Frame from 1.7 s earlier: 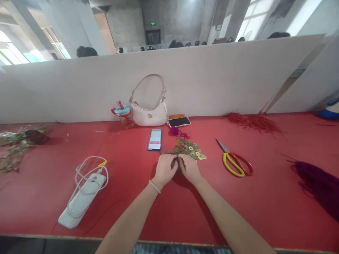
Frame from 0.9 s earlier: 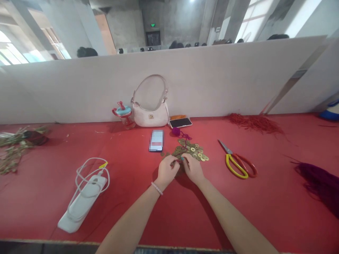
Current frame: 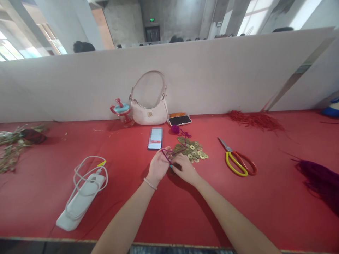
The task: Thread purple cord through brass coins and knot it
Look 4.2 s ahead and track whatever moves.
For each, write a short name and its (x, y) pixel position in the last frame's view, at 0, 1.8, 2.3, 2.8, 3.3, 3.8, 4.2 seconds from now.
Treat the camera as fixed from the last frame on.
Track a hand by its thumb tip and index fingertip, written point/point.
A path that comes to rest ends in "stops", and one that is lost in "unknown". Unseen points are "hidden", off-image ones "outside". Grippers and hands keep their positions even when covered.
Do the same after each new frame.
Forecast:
brass coin with knotted purple cord: (171, 163) (208, 131) (210, 132) stops
long purple cord: (185, 134) (185, 134) (185, 134) (185, 134) (183, 137) (180, 142) (172, 157)
left hand: (162, 150)/(168, 150) (173, 161)/(177, 156) (170, 159)/(171, 154) (169, 158)/(170, 156) (169, 155)/(172, 151) (167, 151)/(171, 151) (173, 155)/(178, 154)
right hand: (173, 166)/(172, 167) (205, 123)/(205, 115) (183, 150)/(177, 146) (178, 157)/(172, 156) (177, 156)/(173, 153) (180, 159)/(174, 157) (159, 195)/(159, 196)

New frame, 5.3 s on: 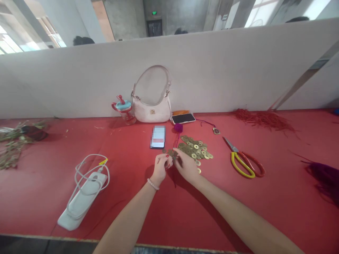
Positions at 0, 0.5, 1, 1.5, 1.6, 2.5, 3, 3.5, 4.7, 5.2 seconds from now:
long purple cord: (174, 161) (169, 172) (166, 188) (166, 178) (166, 178) (153, 159) (139, 157) (127, 157) (125, 158) (123, 169)
left hand: (169, 155)/(167, 167) (173, 153)/(173, 151) (174, 154)/(173, 151) (168, 150)/(170, 157) (168, 150)/(170, 156) (118, 150)/(120, 146) (104, 151)/(101, 139) (53, 153)/(56, 155) (65, 164)/(63, 155) (67, 162)/(65, 155)
right hand: (177, 160)/(173, 153) (163, 199)/(167, 199) outside (181, 165)/(175, 161) (182, 163)/(176, 159) (190, 153)/(187, 153) (179, 162)/(175, 162) (179, 157)/(177, 158) (203, 154)/(202, 157) (169, 174)/(168, 168)

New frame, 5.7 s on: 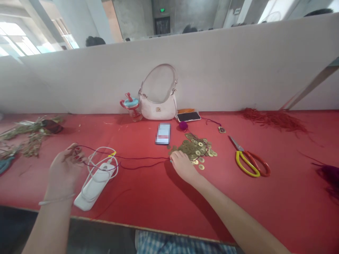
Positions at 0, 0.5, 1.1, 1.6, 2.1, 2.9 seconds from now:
long purple cord: (130, 160) (121, 158) (150, 147) (153, 155) (153, 159) (159, 161)
left hand: (75, 152)/(75, 146) (43, 156)/(38, 146) (88, 152)/(83, 143) (94, 152)/(92, 149) (87, 153)/(85, 154) (119, 157)/(122, 152)
right hand: (174, 160)/(172, 162) (182, 160)/(176, 160) (217, 149)/(217, 149) (217, 158)/(215, 156) (217, 160)/(215, 159) (214, 163)/(213, 164)

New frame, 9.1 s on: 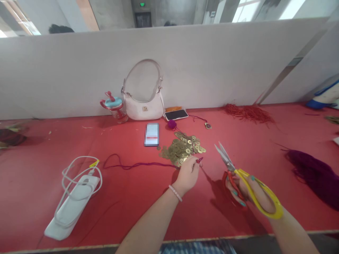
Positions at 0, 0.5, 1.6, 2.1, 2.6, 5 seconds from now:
left hand: (197, 161)/(203, 168) (197, 160)/(202, 166) (177, 150)/(181, 154) (181, 150)/(184, 153) (185, 150)/(183, 149) (181, 149)/(181, 151)

